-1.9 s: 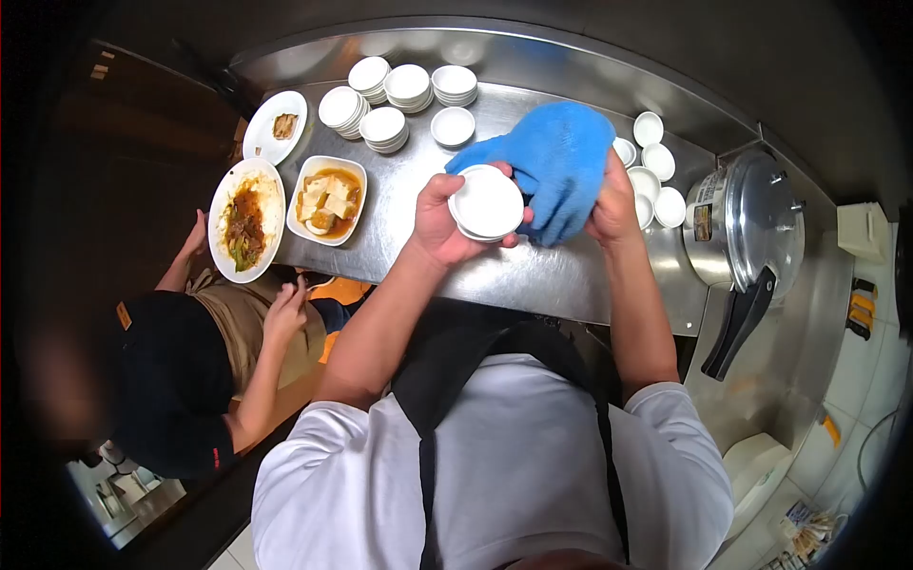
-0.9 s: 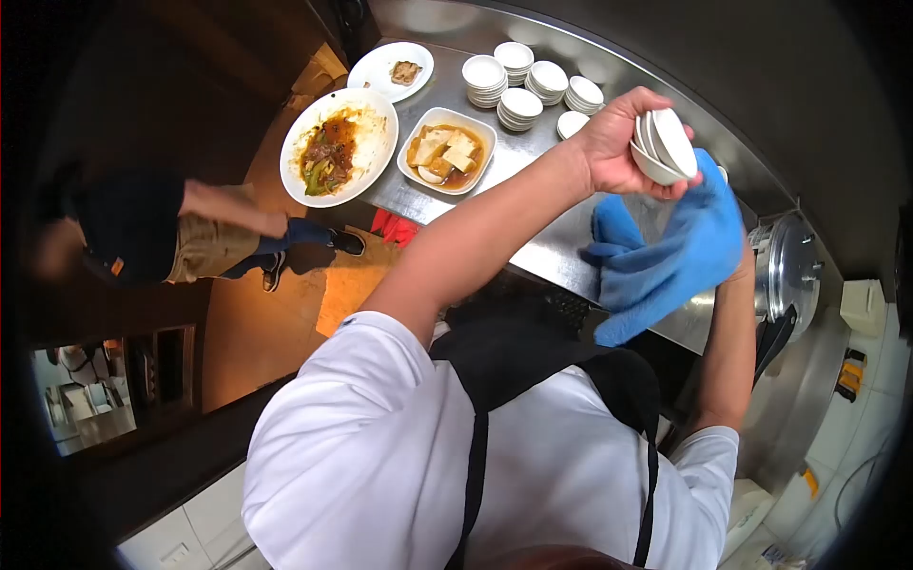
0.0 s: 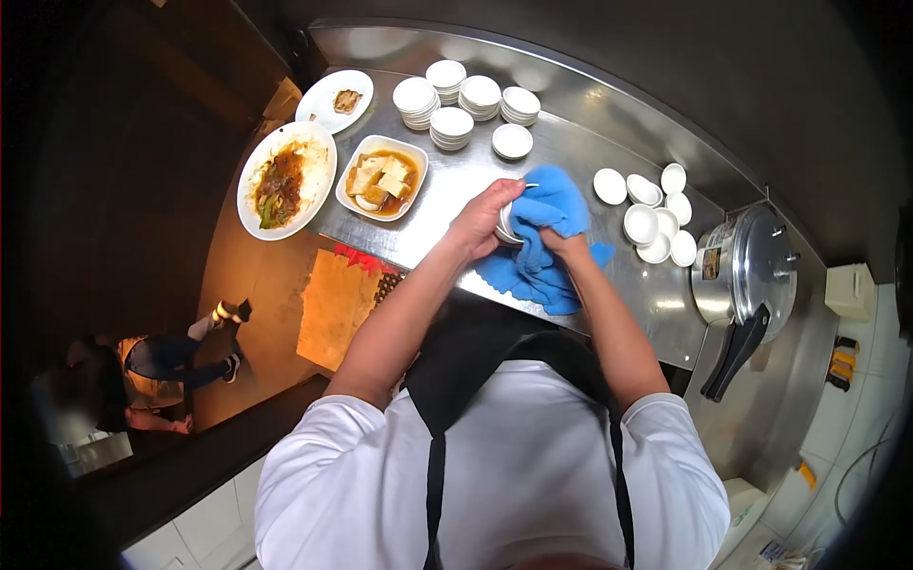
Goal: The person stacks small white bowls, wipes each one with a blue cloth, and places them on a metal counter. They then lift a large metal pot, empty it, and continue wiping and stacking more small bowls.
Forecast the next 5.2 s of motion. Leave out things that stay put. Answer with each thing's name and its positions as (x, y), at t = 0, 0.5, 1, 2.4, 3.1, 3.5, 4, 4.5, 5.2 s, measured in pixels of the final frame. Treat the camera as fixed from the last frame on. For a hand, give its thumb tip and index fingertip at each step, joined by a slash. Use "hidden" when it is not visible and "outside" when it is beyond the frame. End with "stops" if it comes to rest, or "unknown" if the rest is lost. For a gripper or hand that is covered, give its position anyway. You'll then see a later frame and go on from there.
blue cloth: (546, 239) (540, 234) (531, 232) (519, 227) (549, 221) (600, 286) (611, 287) (602, 282) (596, 271)
short stack of small white bowls: (511, 218) (483, 197) (498, 195) (490, 158) hidden hidden hidden hidden hidden
tall stack of small white bowls: (641, 224) (641, 224) (641, 224) (641, 224) (641, 224) (641, 224) (641, 224) (659, 215) (636, 208)
small white bowl: (609, 185) (609, 185) (609, 185) (609, 185) (609, 185) (613, 193) (655, 188) (648, 204) hidden
left hand: (516, 179)/(525, 186) (472, 169)/(493, 174) (499, 151)/(515, 156) (466, 148)/(485, 136) (516, 166)/(508, 157) (603, 176)/(603, 169) (652, 195)/(660, 176) (651, 211)/(648, 196) (627, 211)/(623, 193)
right hand: (525, 206)/(527, 188) (530, 150)/(521, 156) (515, 173)/(514, 159) (501, 164)/(498, 157) (565, 175)/(544, 173) (655, 288)/(641, 274) (669, 276)/(655, 272) (653, 254)/(651, 257) (640, 223)/(637, 220)

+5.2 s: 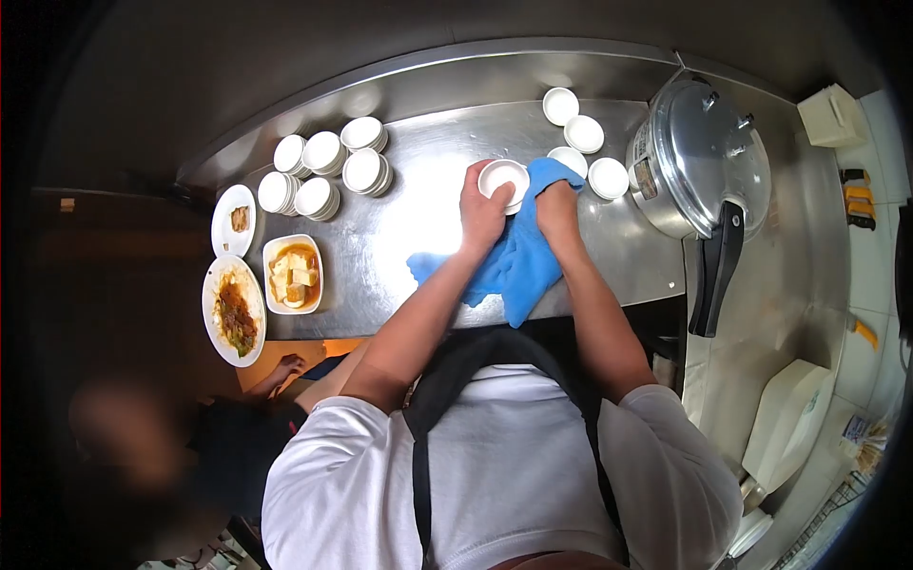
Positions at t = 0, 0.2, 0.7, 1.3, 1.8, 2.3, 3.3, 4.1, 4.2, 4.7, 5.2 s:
blue cloth: (516, 254) (518, 256) (502, 243) (462, 240) (447, 210) (441, 221) (617, 225) (441, 193) (428, 184) (395, 179) (399, 178)
tall stack of small white bowls: (504, 185) (516, 183) (450, 204) (421, 240) (330, 265) (364, 261) (454, 264) (363, 234) (354, 228) (357, 224) (359, 222)
small white bowl: hidden hidden hidden (413, 180) (443, 130) (368, 163) (355, 171) stops
left hand: (509, 184)/(498, 165) (505, 173)/(511, 162) (424, 188)/(446, 179) (377, 213)/(411, 202) (285, 275)/(317, 233) (315, 252)/(352, 232) (413, 218)/(469, 244) (331, 230)/(355, 203) (325, 227)/(342, 198) (330, 227)/(346, 192) (331, 224)/(348, 191)
right hand: (538, 181)/(536, 178) (535, 183)/(529, 183) (487, 189)/(484, 189) (412, 176)/(409, 156) (433, 120)/(429, 120) (375, 151)/(372, 150) (651, 157)/(627, 133) (411, 149)/(409, 135) (398, 141)/(395, 132) (379, 151)/(377, 145) (381, 153)/(377, 147)

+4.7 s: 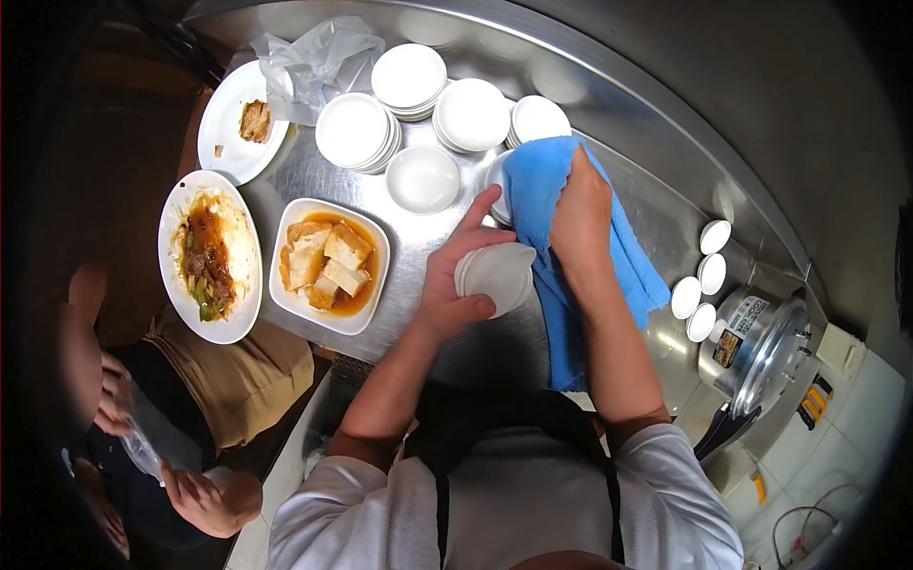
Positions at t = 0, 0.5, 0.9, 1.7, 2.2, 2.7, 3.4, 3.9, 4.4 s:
blue cloth: (564, 235) (570, 238) (576, 241) (626, 334) (713, 381) (629, 338) (624, 322) (630, 335) (618, 308)
tall stack of small white bowls: (495, 278) (499, 275) (505, 276) (580, 340) (585, 393) (559, 323) (570, 305) (572, 292) (556, 293)
small white bowl: hidden hidden hidden (686, 431) (765, 460) (665, 410) stops
left hand: (490, 307)/(511, 234) (491, 300)/(513, 231) (495, 297)/(516, 228) (590, 304)/(609, 304) (568, 367)/(615, 356) (567, 279)/(596, 291) (562, 270)/(590, 274) (572, 261)/(588, 259) (559, 260)/(570, 245)
right hand: (563, 179)/(561, 165) (563, 183)/(559, 167) (563, 176)/(555, 164) (618, 309)/(617, 280) (751, 340)/(744, 320) (588, 291)/(580, 271) (619, 243)/(593, 237) (602, 283)/(602, 258) (577, 261)/(582, 227)

